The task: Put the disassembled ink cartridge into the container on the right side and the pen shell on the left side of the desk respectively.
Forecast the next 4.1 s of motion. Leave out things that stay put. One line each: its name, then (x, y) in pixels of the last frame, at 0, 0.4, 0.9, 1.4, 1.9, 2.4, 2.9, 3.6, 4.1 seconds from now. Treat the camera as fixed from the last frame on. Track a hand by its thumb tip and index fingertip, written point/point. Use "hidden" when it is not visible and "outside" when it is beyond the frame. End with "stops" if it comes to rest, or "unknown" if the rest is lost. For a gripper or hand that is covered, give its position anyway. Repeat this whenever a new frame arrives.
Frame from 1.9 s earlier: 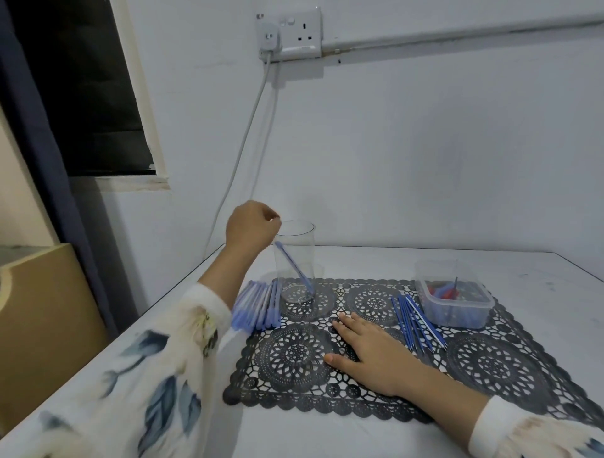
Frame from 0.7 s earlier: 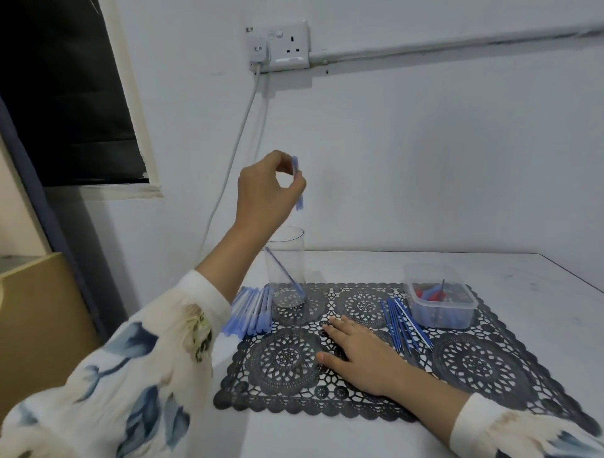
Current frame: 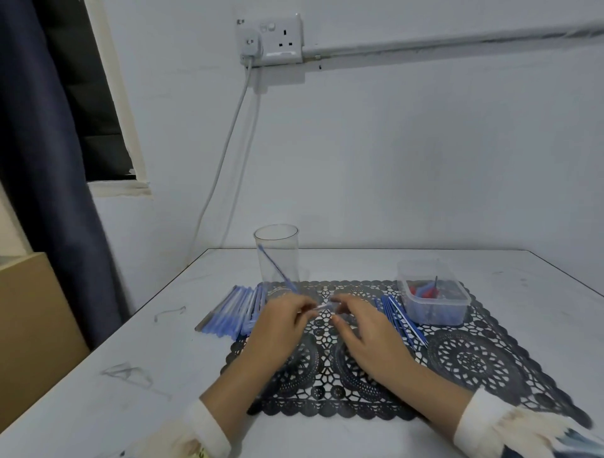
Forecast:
clear pen shell: (319, 307) (321, 323) (327, 316) (329, 322) (320, 325) (316, 327) (314, 327) (313, 325) (301, 319)
left hand: (320, 308)/(320, 300) (327, 326)/(328, 315) (335, 316)/(328, 310) (334, 318)/(332, 320) (322, 304)/(309, 335) (337, 326)/(312, 332) (336, 325)/(315, 332) (333, 322)/(317, 335) (323, 316)/(307, 325)
right hand: (332, 315)/(327, 294) (339, 334)/(337, 324) (344, 316)/(343, 320) (357, 321)/(345, 317) (341, 322)/(336, 319) (338, 324)/(333, 326) (336, 332)/(325, 316) (344, 324)/(327, 312) (356, 323)/(335, 310)

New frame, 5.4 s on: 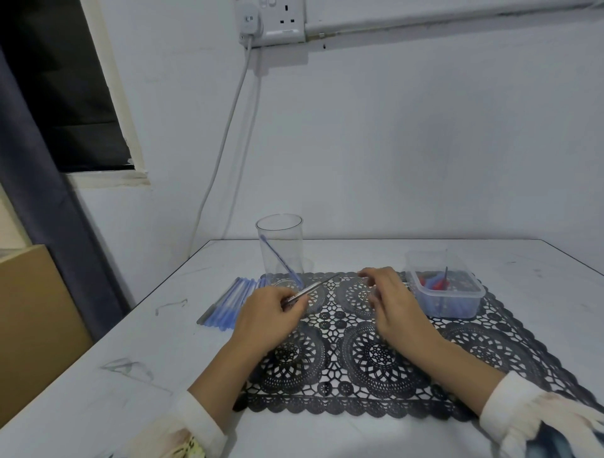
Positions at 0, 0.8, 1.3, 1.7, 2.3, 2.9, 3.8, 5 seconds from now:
clear pen shell: (293, 298) (300, 299) (298, 313) (317, 321) (321, 323) (318, 318) (312, 318) (312, 316)
thin dark ink cartridge: (320, 282) (316, 283) (314, 281) (337, 303) (345, 312) (362, 299) (399, 318) hidden
small blue pen end cap: (364, 277) (357, 320) hidden hidden hidden (363, 326) stops
left hand: (307, 293)/(302, 310) (309, 298)/(301, 262) (307, 295)/(313, 298) (326, 322)/(329, 318) (326, 326)/(329, 321) (322, 323)/(325, 317) (325, 318)/(326, 307) (324, 315)/(325, 304)
right hand: (375, 299)/(357, 274) (353, 326)/(345, 315) (357, 305)/(347, 296) (357, 301)/(340, 280) (353, 314)/(343, 297) (398, 299)/(383, 292) (397, 298)/(384, 293) (431, 283)/(437, 282)

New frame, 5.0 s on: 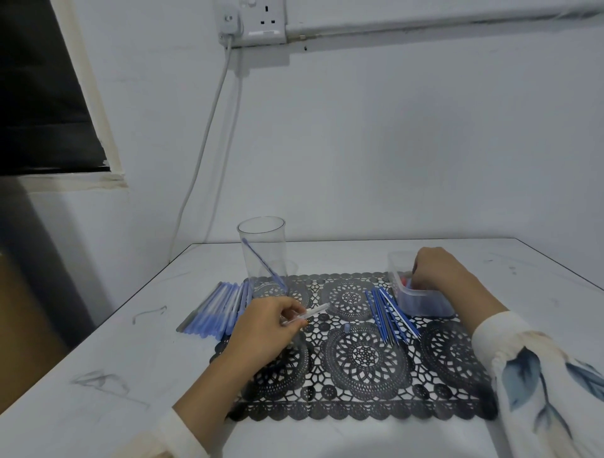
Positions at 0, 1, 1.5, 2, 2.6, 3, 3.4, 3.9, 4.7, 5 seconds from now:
clear pen shell: (295, 319) (295, 318) (293, 315) (291, 309) (291, 309) (296, 305) (296, 307) (297, 307) (309, 312) (312, 312)
thin dark ink cartridge: hidden (413, 264) (402, 244) (359, 271) (337, 294) (350, 289) (350, 289) (354, 293) (332, 304) (327, 309)
left hand: (308, 317)/(309, 307) (306, 314)/(306, 303) (304, 312)/(305, 302) (302, 307)/(301, 300) (300, 305)/(302, 296) (301, 306)/(305, 294) (302, 307)/(306, 293) (306, 309)/(308, 294) (315, 312)/(318, 299) (317, 314)/(319, 301)
right hand: (413, 282)/(418, 281) (413, 271)/(408, 266) (405, 243)/(394, 244) (351, 268)/(346, 263) (371, 302)/(337, 287) (375, 303)/(350, 283) (373, 304)/(350, 285) (356, 296)/(360, 288) (350, 301)/(352, 294) (350, 308)/(345, 299)

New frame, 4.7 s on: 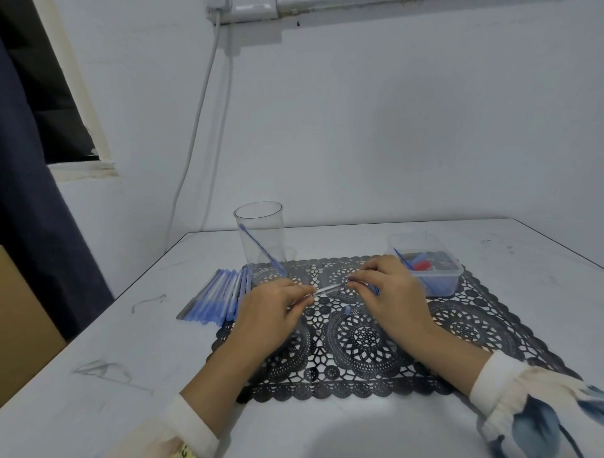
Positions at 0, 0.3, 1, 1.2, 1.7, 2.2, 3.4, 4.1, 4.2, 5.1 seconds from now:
clear pen shell: (310, 296) (312, 296) (311, 298) (312, 298) (297, 294) (299, 295) (312, 298) stops
small blue pen end cap: (347, 310) (347, 310) (347, 310) (347, 310) (346, 310) (338, 291) (342, 287) (341, 287) (341, 288) (343, 283)
right hand: (350, 284)/(352, 277) (350, 291)/(345, 282) (348, 294)/(344, 291) (353, 291)/(346, 286) (337, 310)/(332, 301) (347, 294)/(335, 287) (346, 290)/(338, 279) (342, 288)/(333, 281) (343, 290)/(335, 282) (347, 283)/(341, 286)

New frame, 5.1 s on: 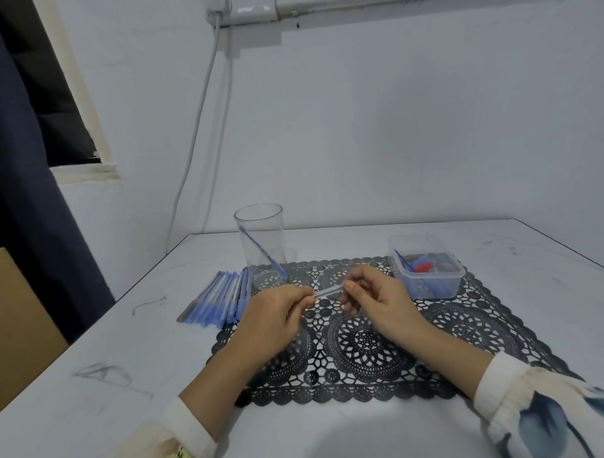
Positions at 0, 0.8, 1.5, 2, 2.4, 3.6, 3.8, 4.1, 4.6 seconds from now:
clear pen shell: (312, 296) (316, 298) (316, 301) (312, 292) (290, 269) hidden hidden hidden hidden
small blue pen end cap: (343, 286) hidden hidden hidden (320, 261) hidden hidden hidden hidden
left hand: (314, 295)/(318, 286) (317, 299)/(321, 290) (310, 308)/(326, 295) (292, 306)/(316, 285) (275, 283)/(289, 263) (214, 292)/(220, 288) (214, 292)/(220, 288) (219, 295)/(229, 296) (219, 262)/(224, 257)
right hand: (347, 285)/(342, 289) (346, 279)/(348, 305) (348, 281)/(347, 290) (340, 280)/(353, 306) (332, 293)/(322, 287) (317, 343)/(309, 300) stops

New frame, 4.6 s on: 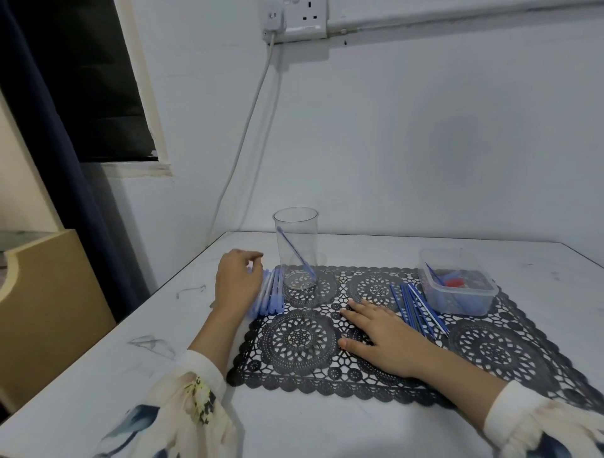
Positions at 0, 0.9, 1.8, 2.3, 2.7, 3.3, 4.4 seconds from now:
blue ballpoint pen: (296, 252) (300, 258) (327, 178) (314, 292) (326, 306) (347, 301) (352, 309)
left hand: (256, 258)/(261, 253) (279, 242)/(265, 239) (321, 181)/(332, 163) (321, 290)/(325, 286) (336, 307)/(335, 300) (341, 312)/(336, 304) (353, 308)/(355, 305)
right hand: (344, 342)/(336, 304) (345, 341)/(337, 304) (345, 342)/(337, 304) (338, 335)/(337, 302) (354, 307)/(350, 292) (364, 300)/(363, 300) (377, 307)/(358, 292)

